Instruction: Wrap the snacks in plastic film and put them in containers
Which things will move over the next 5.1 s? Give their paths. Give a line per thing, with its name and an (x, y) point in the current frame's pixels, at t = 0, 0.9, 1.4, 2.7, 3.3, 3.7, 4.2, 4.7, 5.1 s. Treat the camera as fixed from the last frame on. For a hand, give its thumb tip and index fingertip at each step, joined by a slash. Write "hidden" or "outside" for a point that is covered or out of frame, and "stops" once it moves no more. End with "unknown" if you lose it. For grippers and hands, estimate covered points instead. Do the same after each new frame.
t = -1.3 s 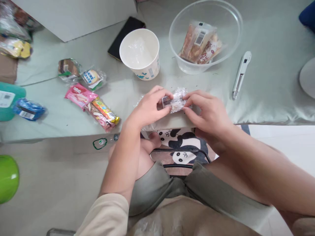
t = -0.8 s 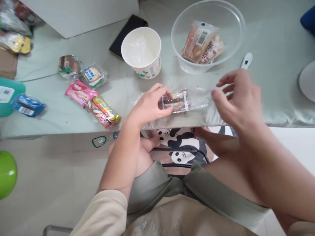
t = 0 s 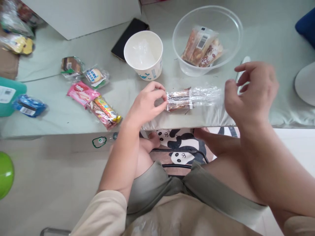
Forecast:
brown cookie packet: (179, 100) (178, 101) (179, 108) (180, 110) (201, 73) (225, 32) (210, 50) stops
clear plastic film sheet: (194, 98) (171, 101) (165, 106) (168, 108) (174, 106) (179, 108) (170, 110) (177, 109) (175, 107)
left hand: (165, 101)/(166, 103) (147, 71)/(147, 77) (137, 72)/(137, 78) (154, 121)/(157, 104) (150, 115)/(157, 100) (154, 114)/(160, 100) (149, 118)/(158, 100) (147, 119)/(158, 100) (147, 117)/(156, 99)
right hand: (226, 87)/(228, 75) (184, 107)/(181, 87) (191, 125)/(197, 130) (185, 114)/(172, 98) unknown

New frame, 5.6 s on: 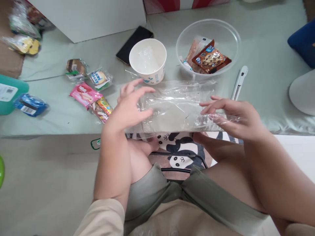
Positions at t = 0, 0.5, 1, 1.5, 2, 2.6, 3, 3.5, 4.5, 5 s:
clear plastic film sheet: (178, 106) (188, 113) (188, 104) (191, 107) (192, 104) (195, 104) (194, 103) (194, 104) (191, 107) (181, 126)
left hand: (149, 109)/(153, 94) (163, 163)/(175, 129) (153, 111)/(154, 112) (156, 108)/(153, 112) (150, 99)/(143, 92) (164, 125)/(165, 119) (162, 120)/(153, 126) (161, 124)/(153, 125) (147, 111)/(144, 119) (175, 123)/(182, 106)
right hand: (208, 117)/(208, 118) (224, 92)/(228, 91) (222, 92)/(219, 98) (227, 94)/(228, 104) (183, 129)/(178, 113) (178, 123)/(175, 119) (178, 123)/(176, 120) (179, 123)/(176, 119) (180, 120)/(177, 121) (177, 146)/(174, 147)

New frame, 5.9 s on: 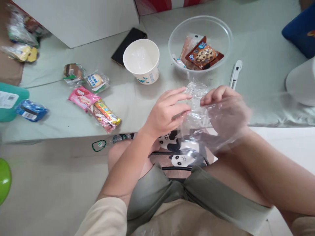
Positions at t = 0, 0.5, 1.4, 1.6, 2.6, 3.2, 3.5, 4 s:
clear plastic film sheet: (202, 121) (183, 107) (178, 96) (178, 96) (177, 103) (176, 103) (180, 101) (182, 103)
left hand: (188, 114)/(192, 110) (170, 121)/(166, 124) (167, 93)/(162, 107) (167, 98)/(160, 111) (171, 107)/(161, 119) (156, 105)/(153, 105) (174, 123)/(174, 115) (172, 116)/(174, 100)
right hand: (214, 100)/(217, 103) (192, 117)/(204, 129) (188, 116)/(183, 110) (201, 114)/(191, 110) (187, 109)/(183, 97) (178, 126)/(172, 112) (181, 123)/(174, 113) (193, 112)/(192, 111)

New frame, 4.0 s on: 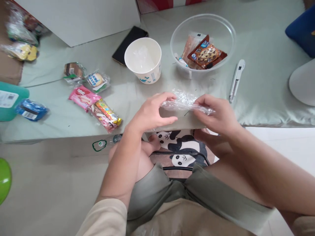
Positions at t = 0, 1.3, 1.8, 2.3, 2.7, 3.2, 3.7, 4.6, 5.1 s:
clear plastic film sheet: (184, 103) (183, 105) (177, 109) (183, 102) (183, 110) (174, 92) (147, 51) hidden hidden
left hand: (174, 116)/(177, 99) (167, 103)/(169, 98) (167, 99)/(164, 97) (181, 109)/(177, 107) (173, 100)/(175, 104) (160, 101)/(165, 89) (137, 86)/(134, 71) (140, 83)/(143, 74) (79, 84)/(85, 82)
right hand: (196, 111)/(194, 111) (196, 103)/(197, 88) (188, 107)/(184, 110) (184, 108)/(183, 109) (191, 100)/(189, 104) (174, 99)/(182, 92) (153, 63)/(149, 57) unknown

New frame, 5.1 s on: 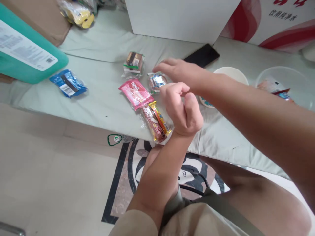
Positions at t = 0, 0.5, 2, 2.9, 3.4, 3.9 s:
white and blue biscuit packet bundle: (157, 81) (200, 86) (245, 124) (252, 122) (242, 112) (243, 120)
clear plastic film wrapping: (158, 83) (203, 84) (247, 126) (253, 122) (244, 112) (245, 120)
white utility knife: (293, 131) (293, 131) outside outside outside outside
left hand: (185, 92)/(188, 90) (169, 97)/(170, 95) (267, 139)/(245, 118) (265, 134)/(257, 119) (256, 119)/(246, 107) (260, 133)/(242, 107)
right hand: (166, 89)/(151, 74) (196, 93)/(190, 86) outside outside/(289, 136) (301, 153)/(277, 138) (299, 134)/(300, 130)

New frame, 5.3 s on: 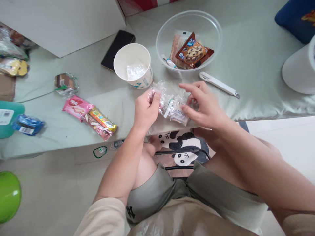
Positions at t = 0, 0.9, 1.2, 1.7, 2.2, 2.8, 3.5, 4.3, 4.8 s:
white and blue biscuit packet bundle: (177, 109) (179, 101) (183, 100) (181, 99) (180, 103) (181, 105) (184, 108) (186, 100) (186, 100)
clear plastic film wrapping: (168, 102) (166, 101) (170, 102) (169, 102) (174, 114) (178, 122) (170, 114) (172, 112) (174, 110)
left hand: (162, 90)/(160, 105) (147, 105)/(148, 92) (145, 107)/(143, 96) (151, 91)/(153, 100) (156, 128)/(144, 138) (163, 115)/(166, 104) (140, 87)/(142, 91) (140, 97)/(137, 96) (146, 97)/(141, 93)
right hand: (182, 107)/(175, 91) (193, 96)/(194, 88) (215, 89)/(207, 79) (197, 98)/(196, 102) (211, 107)/(217, 119) (199, 111)/(189, 100) (204, 98)/(196, 87) (216, 86)/(214, 74) (196, 75)/(189, 67)

